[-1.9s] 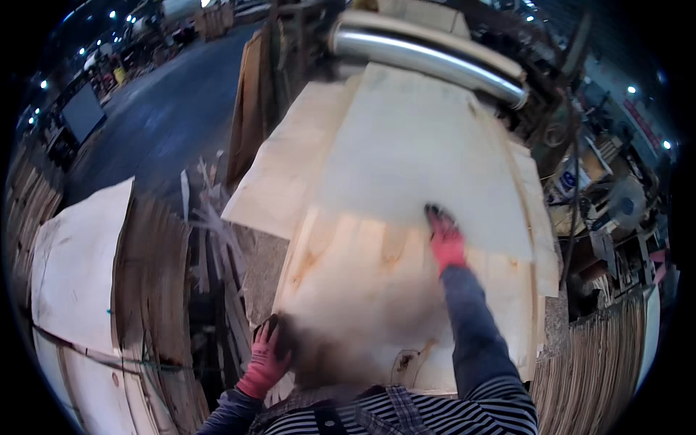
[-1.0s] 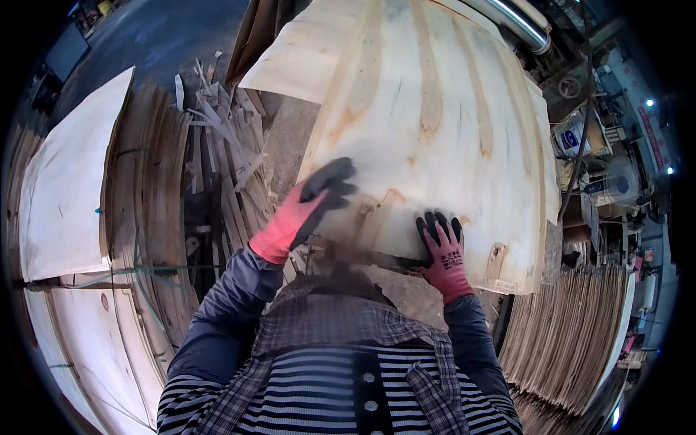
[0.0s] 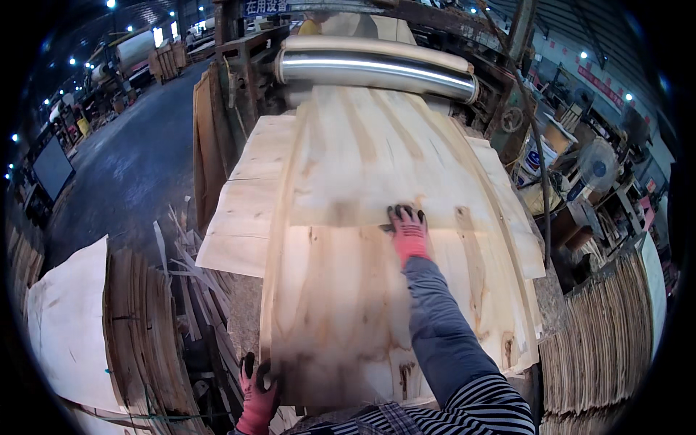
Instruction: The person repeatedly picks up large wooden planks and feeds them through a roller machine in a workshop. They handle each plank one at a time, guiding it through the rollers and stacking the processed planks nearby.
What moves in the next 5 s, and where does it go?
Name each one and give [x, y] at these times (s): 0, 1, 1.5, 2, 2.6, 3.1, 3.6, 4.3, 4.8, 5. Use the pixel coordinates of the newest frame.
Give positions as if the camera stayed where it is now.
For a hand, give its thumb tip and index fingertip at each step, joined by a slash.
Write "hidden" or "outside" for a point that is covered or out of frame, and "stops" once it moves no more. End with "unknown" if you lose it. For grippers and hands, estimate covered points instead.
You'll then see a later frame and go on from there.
veneer sheet with wavy stripes: [364, 294] [346, 255] [366, 164] [344, 134] hidden hidden hidden hidden hidden hidden
pale veneer sheet with small knots: hidden hidden [358, 306] [362, 270] [315, 308] [347, 170] [336, 143] hidden hidden hidden
pale veneer sheet with tan grain: hidden hidden hidden hidden hidden [348, 314] [381, 272] [336, 253] [366, 164] [333, 147]
veneer sheet with brown side stain: hidden hidden hidden hidden hidden hidden hidden [332, 388] [332, 388] [380, 290]
left hand: [277, 381]/[264, 363] [258, 385]/[247, 360] [267, 389]/[252, 369] [278, 394]/[263, 361] [262, 433]/[256, 390] [260, 378]/[247, 359] [318, 388]/[324, 367] [285, 382]/[271, 360] [304, 376]/[296, 361] [300, 370]/[304, 364]
right hand: [390, 232]/[395, 210] [411, 396]/[406, 371] [388, 248]/[386, 226] [372, 388]/[373, 349] [413, 421]/[412, 404] [379, 260]/[374, 236] [392, 395]/[391, 368] [384, 370]/[381, 344] [373, 234]/[377, 209] [360, 273]/[363, 248]

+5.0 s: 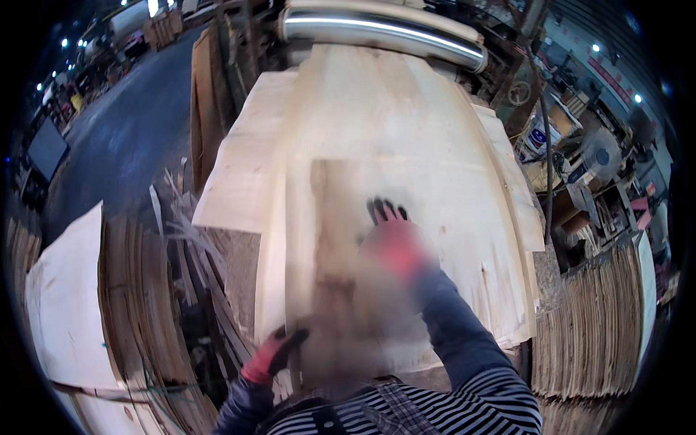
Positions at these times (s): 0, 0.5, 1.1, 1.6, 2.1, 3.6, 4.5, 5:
veneer sheet with brown side stain: [391, 250] [428, 243] [396, 176] [456, 129] [461, 97] hidden hidden hidden
veneer sheet with thin brown streak: hidden hidden [365, 329] [365, 329] [447, 249] [384, 117] hidden hidden
veneer sheet with brown crack: hidden hidden hidden hidden hidden [380, 269] [423, 156] [397, 93]
pale veneer sheet with small knot: hidden hidden hidden hidden hidden hidden [381, 319] [412, 241]
left hand: [304, 332]/[308, 326] [402, 388]/[400, 363] [257, 272]/[253, 248] [272, 330]/[262, 310] [315, 329]/[333, 310] [274, 330]/[281, 297] [292, 323]/[294, 306] [291, 339]/[275, 317]
right hand: [371, 231]/[376, 204] [479, 378]/[488, 359] [386, 297]/[384, 268] [365, 196]/[369, 174] [432, 361]/[451, 329] [413, 344]/[421, 310] [439, 274]/[439, 253] [383, 249]/[396, 218]

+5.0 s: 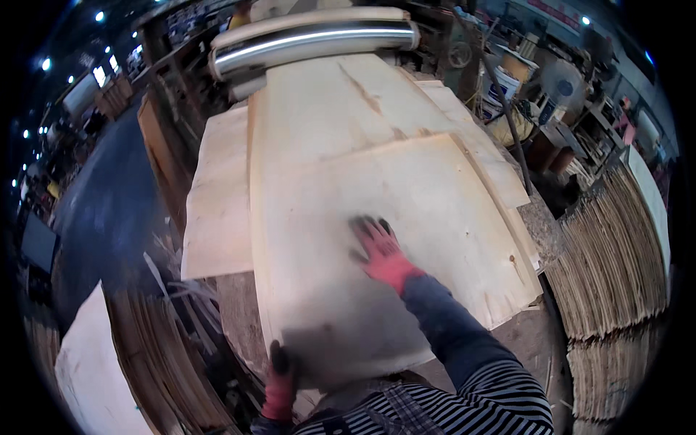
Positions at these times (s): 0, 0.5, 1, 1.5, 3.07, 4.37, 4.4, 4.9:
pale veneer sheet with small knot: [381, 239] [361, 240] [345, 238] [334, 164] hidden hidden hidden hidden
plain pale veneer sheet: hidden hidden hidden [369, 314] [308, 186] [262, 115] [262, 115] hidden
veneer sheet with dark flecks: hidden hidden hidden hidden [366, 341] [309, 316] [309, 315] [332, 152]
left hand: [294, 360]/[275, 343] [311, 347]/[297, 319] [310, 365]/[290, 332] [316, 363]/[291, 341] [251, 325]/[251, 306] [276, 417]/[270, 375] [265, 417]/[260, 376] [295, 369]/[268, 351]
right hand: [353, 256]/[358, 222] [414, 370]/[426, 335] [413, 369]/[421, 337] [393, 268]/[384, 242] [415, 286]/[412, 253] [437, 392]/[436, 374] [433, 394]/[430, 376] [383, 240]/[375, 220]

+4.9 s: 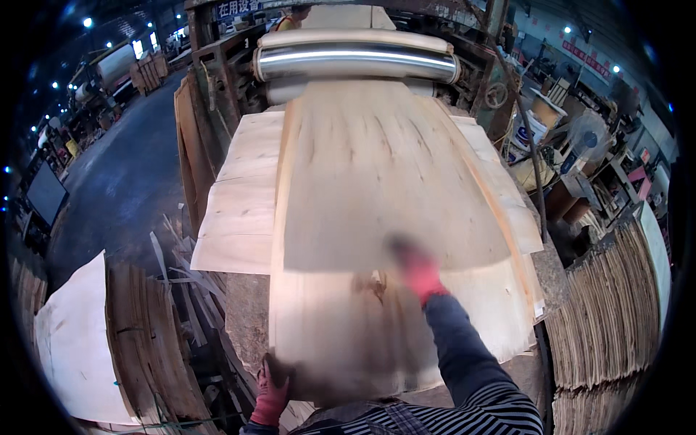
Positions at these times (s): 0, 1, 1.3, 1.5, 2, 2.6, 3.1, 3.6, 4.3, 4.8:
veneer sheet with dark flecks: [375, 174] [289, 167] hidden hidden hidden hidden hidden hidden hidden hidden
yellowish veneer sheet with brown streak: [370, 321] [320, 347] [350, 263] [375, 187] [333, 126] [333, 126] hidden hidden hidden hidden
veneer sheet with dark brown streak: hidden hidden hidden [375, 338] [381, 261] [337, 335] [359, 193] [295, 153] [295, 153] hidden
veneer sheet with long brown streak: hidden hidden hidden hidden hidden hidden [378, 339] [371, 271] [371, 281] [370, 182]
left hand: [289, 378]/[265, 357] outside/[301, 400] [309, 389]/[292, 369] [298, 378]/[282, 361] [290, 376]/[283, 361] [285, 434]/[291, 407] [275, 384]/[255, 365] [276, 370]/[277, 356] [347, 405]/[352, 362] [310, 385]/[288, 364]
right hand: [400, 266]/[396, 245] [435, 429]/[451, 407] [405, 380]/[398, 355] [391, 291]/[390, 266] [366, 324]/[370, 290] outside/[456, 418] [407, 291]/[403, 267] [375, 297]/[382, 265] [417, 395]/[433, 377] [391, 282]/[389, 259]

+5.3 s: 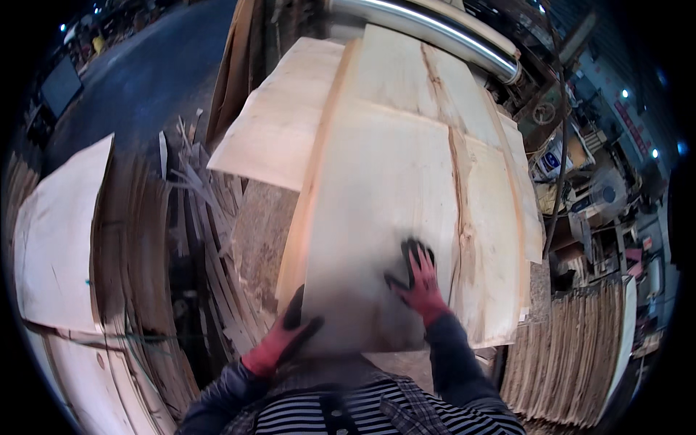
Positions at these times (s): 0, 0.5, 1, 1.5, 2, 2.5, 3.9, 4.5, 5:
veneer sheet with split brown streak: [408, 217] [452, 257] [454, 145] [433, 67] [433, 67] hidden hidden hidden hidden
stained veneer sheet with notch: hidden hidden [400, 302] [420, 220] [454, 229] [449, 174] hidden hidden hidden
left hand: [320, 320]/[319, 295] [381, 434]/[398, 384] [323, 301]/[312, 275] [312, 293]/[304, 279] [408, 370]/[418, 348] [301, 261]/[301, 233] outside [57, 323]/[62, 305] [77, 304]/[81, 296]
right hand: [393, 282]/[409, 244] [448, 399]/[468, 388] [423, 267]/[432, 239] [389, 218]/[406, 185] [444, 395]/[465, 376] [427, 319]/[445, 285] [104, 323]/[116, 311] [46, 231]/[45, 247] [76, 289]/[80, 294]

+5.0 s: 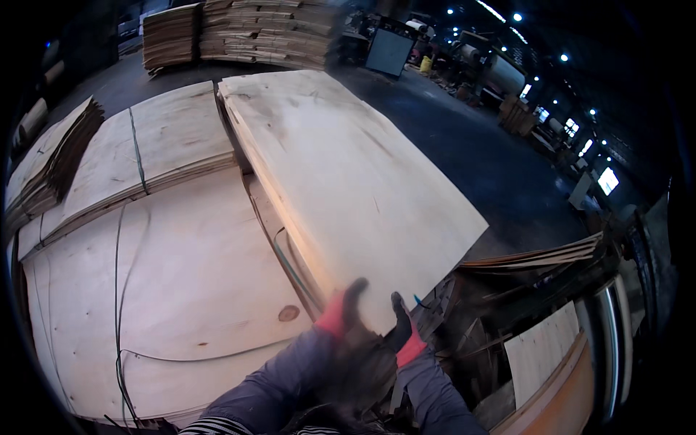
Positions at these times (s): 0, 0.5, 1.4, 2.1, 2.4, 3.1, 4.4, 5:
bundle of pale veneer sheets: [348, 174] [295, 282] [279, 292] [278, 367] [340, 385] [516, 427] outside outside
left hand: [361, 283]/[367, 281] [154, 383]/[160, 374] [144, 401]/[144, 387] unknown
right hand: [399, 295]/[380, 289] outside [384, 434]/[378, 429] outside unknown

